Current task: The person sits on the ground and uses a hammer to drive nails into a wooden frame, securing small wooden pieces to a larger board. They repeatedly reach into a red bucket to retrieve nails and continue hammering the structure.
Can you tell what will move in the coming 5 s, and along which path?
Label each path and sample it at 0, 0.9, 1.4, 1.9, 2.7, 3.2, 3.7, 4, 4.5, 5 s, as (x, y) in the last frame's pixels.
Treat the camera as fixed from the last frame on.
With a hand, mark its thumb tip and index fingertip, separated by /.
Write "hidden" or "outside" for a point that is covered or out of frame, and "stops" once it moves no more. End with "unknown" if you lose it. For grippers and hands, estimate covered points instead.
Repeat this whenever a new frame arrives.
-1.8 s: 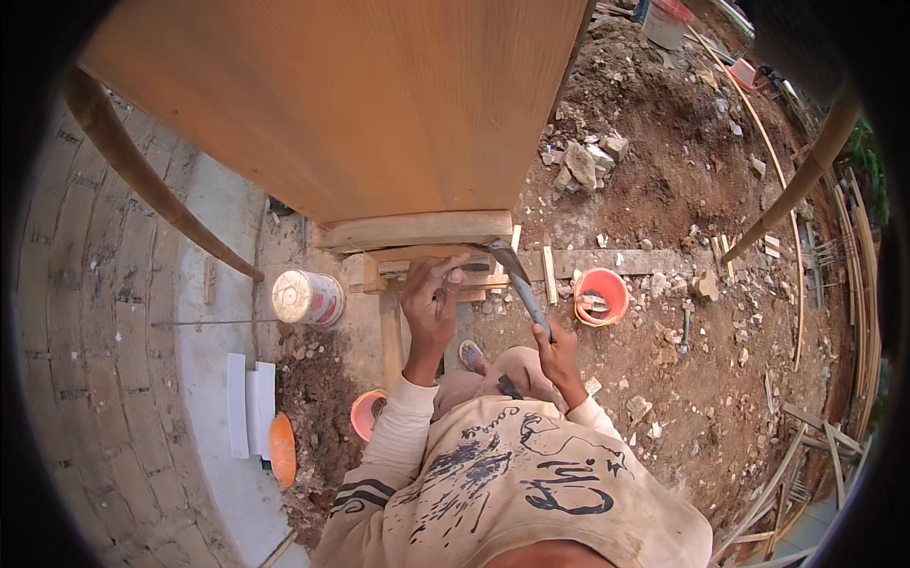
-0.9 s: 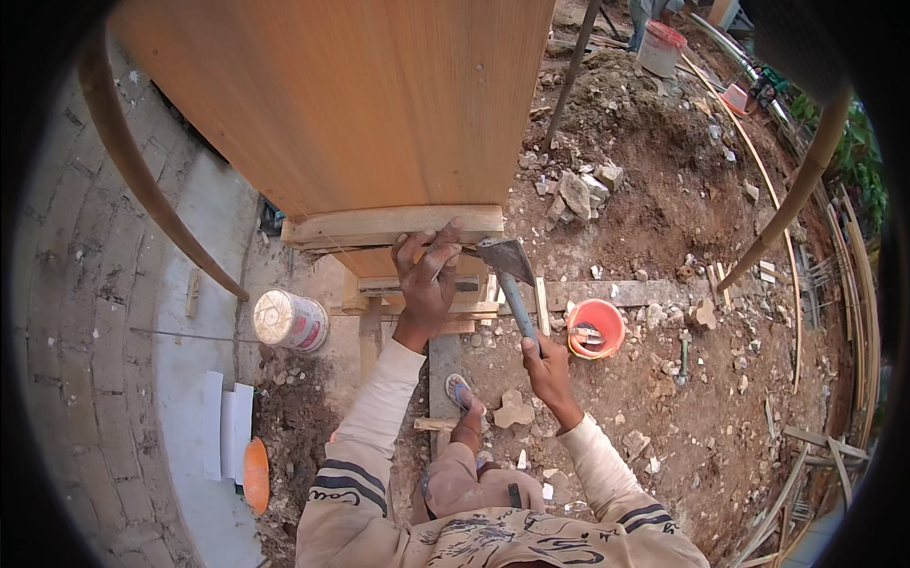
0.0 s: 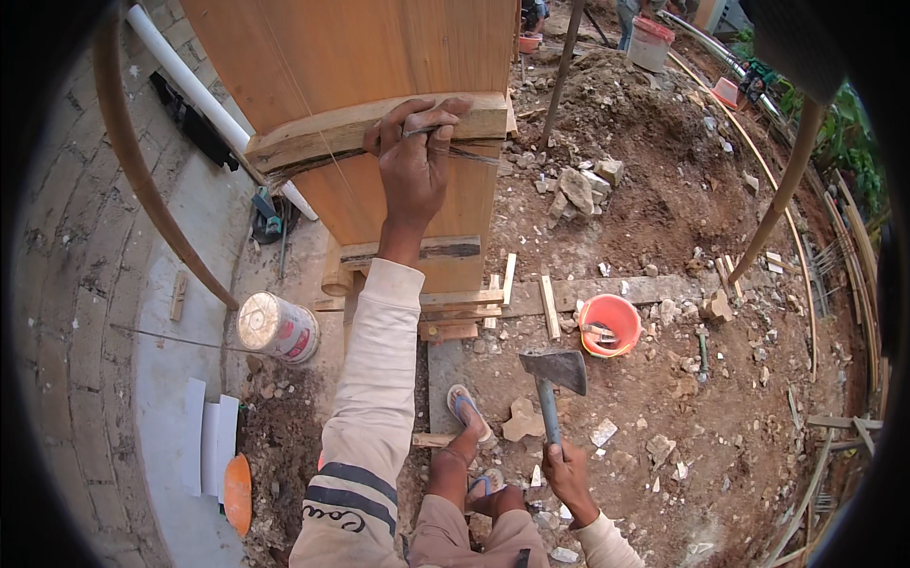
hatchet with grey handle: (546, 398) (617, 401) (606, 419) (560, 359) (526, 242) (524, 188) (570, 201) (560, 241) (539, 190) (529, 173)
metal nail: (418, 132) hidden hidden (424, 141) (448, 132) (465, 124) (478, 127) (467, 121) stops
right hand: (552, 443)/(550, 462) (603, 453)/(585, 472) (599, 474)/(583, 491) (556, 417)/(550, 411) (509, 306)/(495, 316) (508, 260)/(513, 259) (529, 268)/(522, 276) (528, 305)/(519, 309) (521, 257)/(526, 256) (510, 251)/(515, 247)

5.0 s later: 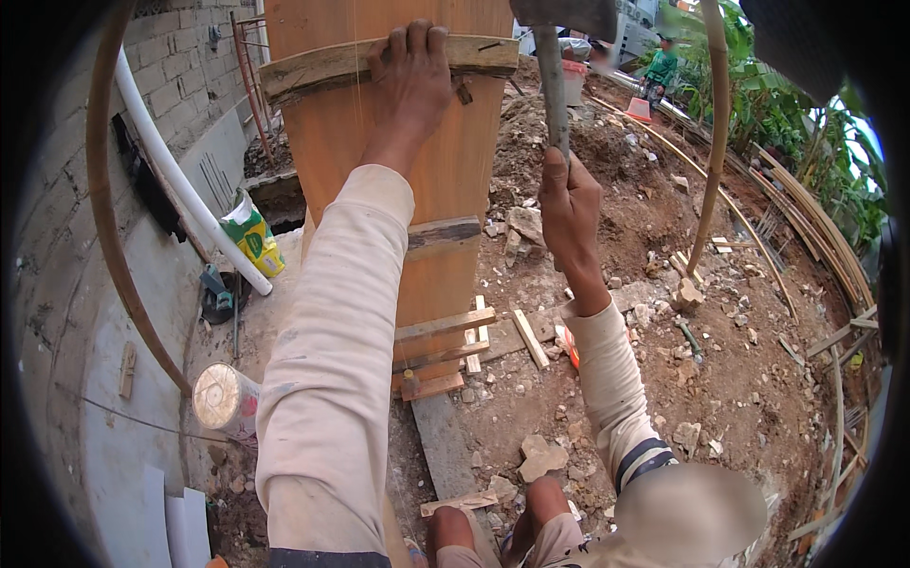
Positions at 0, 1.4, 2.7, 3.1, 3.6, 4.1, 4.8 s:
hatchet with grey handle: (552, 78) (835, 317) (783, 339) (793, 357) (640, 119) (511, 105) (590, 113)
left hand: (456, 70)/(441, 29) (453, 64)/(451, 31) (456, 59)/(458, 28) (459, 60)/(460, 27) (468, 55)/(464, 22) stops
right hand: (549, 150)/(541, 169) (795, 321)/(744, 233) (670, 231)/(632, 211) (722, 254)/(668, 211) (589, 169)/(578, 177) (537, 161)/(552, 183) (555, 166)/(555, 185)

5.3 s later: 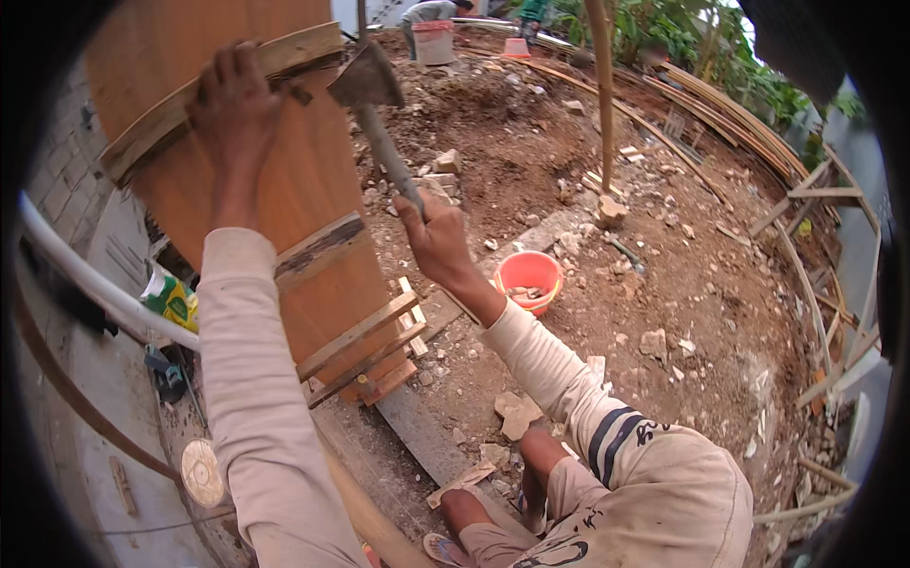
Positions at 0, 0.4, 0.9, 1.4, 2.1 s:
hatchet with grey handle: (380, 139) (611, 462) (681, 518) (589, 440) (625, 403)
left hand: (285, 78)/(250, 47) (275, 86)/(223, 88) (234, 118)/(187, 126) (259, 104)/(201, 115) (484, 248)/(469, 241)
right hand: (396, 197)/(407, 212) (620, 480)/(625, 493) (670, 524)/(667, 541) (606, 461)/(617, 488) (622, 415)/(616, 431)

